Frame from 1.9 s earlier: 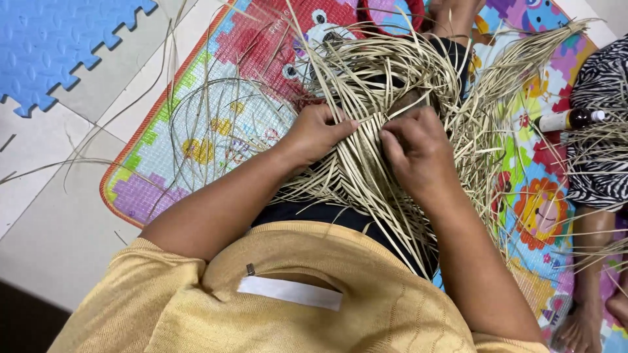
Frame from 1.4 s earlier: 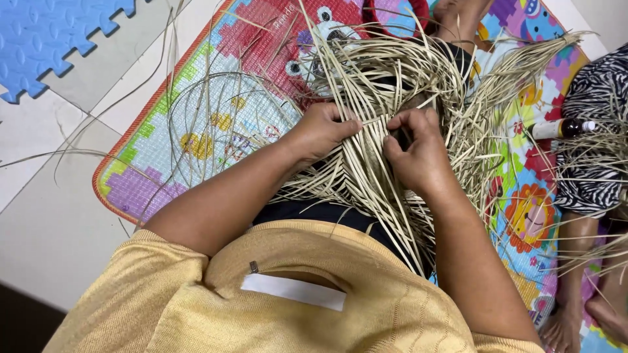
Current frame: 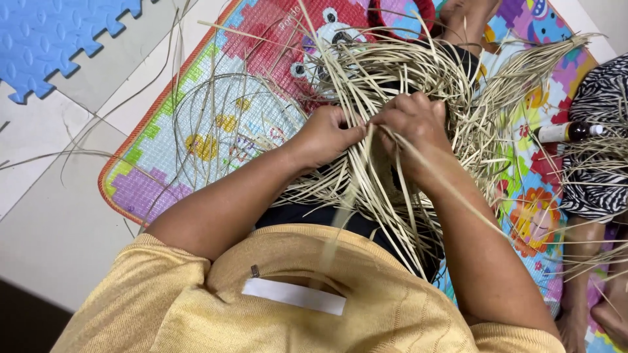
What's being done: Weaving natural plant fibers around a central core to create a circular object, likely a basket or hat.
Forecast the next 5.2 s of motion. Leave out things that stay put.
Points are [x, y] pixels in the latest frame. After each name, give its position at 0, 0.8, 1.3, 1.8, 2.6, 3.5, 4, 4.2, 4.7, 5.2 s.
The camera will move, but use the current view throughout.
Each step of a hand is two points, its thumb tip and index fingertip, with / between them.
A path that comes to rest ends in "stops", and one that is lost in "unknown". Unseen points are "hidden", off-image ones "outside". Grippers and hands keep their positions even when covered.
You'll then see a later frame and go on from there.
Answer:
woven fiber basket on wooden core: [391, 139] [391, 142] [391, 142] [392, 141] [396, 141] [394, 141] [396, 139] [397, 139] [398, 131] [404, 132]
left hand: [361, 131]/[362, 131] [360, 135]/[359, 134] [365, 128]/[363, 134] [364, 129]/[360, 132] [376, 127]/[368, 136] [374, 131]/[371, 131] [374, 122]/[363, 135] [376, 131]/[366, 128] [381, 110]/[357, 130] [323, 21]/[319, 50]
right hand: [377, 132]/[373, 126] [369, 140]/[363, 133] [385, 130]/[379, 124] [385, 155]/[376, 147] [383, 130]/[383, 128] [389, 126]/[385, 119] [391, 142]/[392, 141] [392, 78]/[391, 92] [386, 162]/[379, 171] [391, 175]/[390, 186]

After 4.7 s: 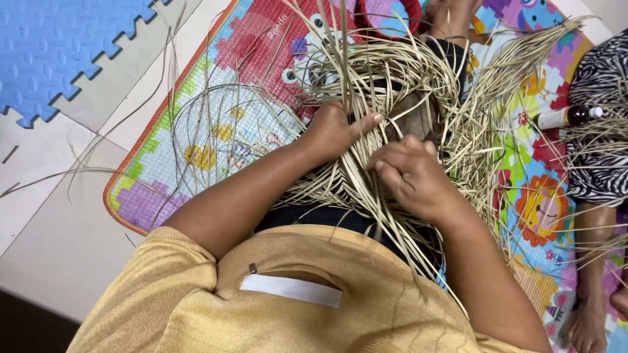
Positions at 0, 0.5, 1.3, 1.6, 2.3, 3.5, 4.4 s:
left hand: [373, 112]/[351, 133] [309, 30]/[309, 58] [338, 140]/[343, 135] [340, 140]/[343, 136] [341, 143]/[347, 142] [345, 146]/[345, 146] [351, 140]/[349, 140]
right hand: [380, 164]/[374, 173] [386, 176]/[386, 187] [369, 163]/[377, 136] [354, 135]/[350, 140] [354, 154]/[350, 146] [356, 150]/[351, 138] [361, 132]/[360, 129]

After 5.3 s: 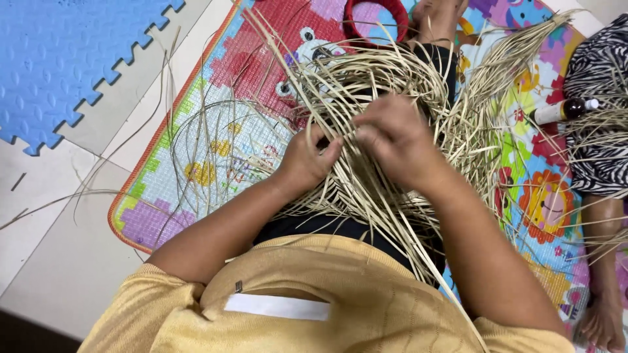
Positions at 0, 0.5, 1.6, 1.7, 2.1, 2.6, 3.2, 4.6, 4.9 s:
woven fiber basket on wooden core: [381, 137] [387, 140] [403, 140] [407, 140] [399, 138] [404, 142] [406, 141] [395, 146] [395, 146]
single dried fiber strip: hidden hidden hidden hidden hidden [452, 200] [469, 200] [526, 221] [440, 190]
left hand: [340, 143]/[332, 151] [237, 3]/[247, 17] [401, 177]/[412, 167] [400, 177]/[409, 168] [409, 201]/[405, 199] [406, 190]/[407, 195] [408, 185]/[410, 192] [395, 214]/[388, 218] [424, 204]/[420, 203]
right hand: [359, 133]/[356, 126] [339, 197]/[342, 191] [420, 200]/[413, 193] [442, 212]/[432, 208] [440, 215]/[429, 212] [487, 214]/[479, 210] [477, 218]/[474, 214] outside [448, 196]/[454, 181]

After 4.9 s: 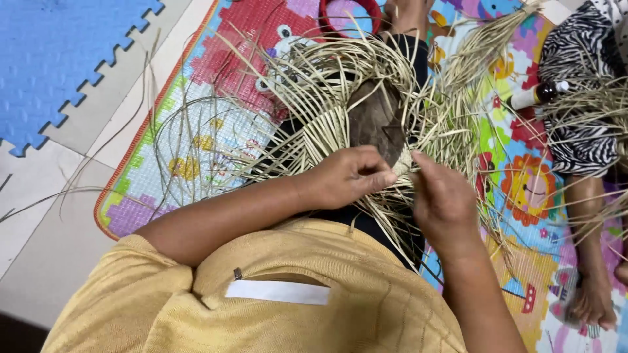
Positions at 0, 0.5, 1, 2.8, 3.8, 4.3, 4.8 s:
single dried fiber strip: [404, 167] [340, 164] [337, 162] hidden hidden hidden hidden
single dried fiber strip: hidden hidden hidden [480, 211] [452, 204] [423, 177] [387, 181]
left hand: [387, 179]/[386, 181] [336, 174]/[333, 183] [318, 162]/[313, 167] [209, 107]/[215, 109] [375, 167]/[379, 170] [413, 187]/[408, 184] [377, 180]/[375, 183]
right hand: [415, 174]/[417, 156] [352, 176]/[344, 163] [362, 162]/[355, 161] [482, 227]/[480, 223] [466, 183]/[461, 185] [440, 171]/[432, 177] [386, 188]/[383, 189]

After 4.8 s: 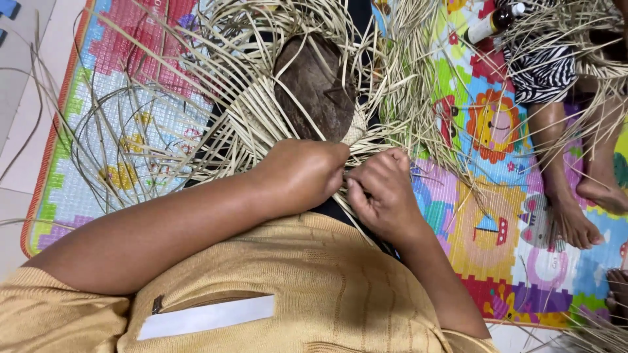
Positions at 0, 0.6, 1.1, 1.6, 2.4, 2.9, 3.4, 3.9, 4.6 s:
woven fiber basket on wooden core: [299, 98] [299, 98] [299, 98] [299, 98] [299, 98] [299, 98] [299, 98] [299, 98] [288, 106]
single dried fiber strip: [347, 169] [256, 142] [377, 118] [349, 121] [335, 109] [403, 134] [389, 162] [282, 79] [250, 106]
left hand: [335, 171]/[335, 174] [31, 131]/[64, 154] [247, 95]/[259, 107] [338, 106]/[339, 116] [327, 119]/[331, 124] [298, 172]/[296, 178] [271, 180]/[265, 197] [250, 85]/[251, 97] [220, 130]/[226, 133]
right hand: [347, 178]/[344, 178] [484, 166]/[478, 165] [453, 117]/[450, 111] [366, 108]/[362, 101] [343, 114]/[334, 107] [570, 84]/[566, 76] unknown

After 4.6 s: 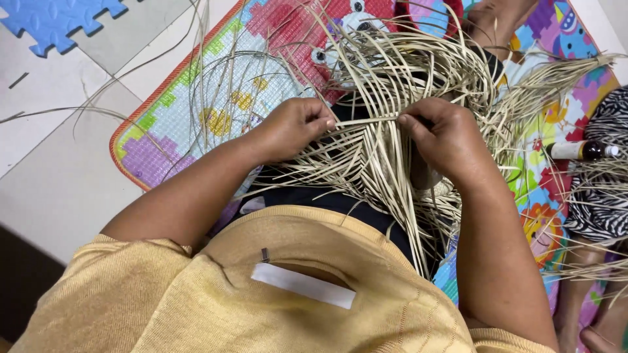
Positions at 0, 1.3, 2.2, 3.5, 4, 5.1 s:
woven fiber basket on wooden core: [402, 137] [409, 137] [414, 145] stops
single dried fiber strip: [368, 121] [342, 127] [441, 106] [435, 106] stops
left hand: [330, 126]/[331, 131] [253, 133]/[250, 134] [373, 126]/[362, 134] [375, 125]/[368, 132] [376, 125]/[368, 134] [379, 123]/[373, 128]
right hand: [405, 125]/[403, 121] [399, 124]/[397, 115] [534, 86]/[536, 81] [406, 136]/[409, 130] [417, 137]/[427, 127] [399, 142]/[412, 130]

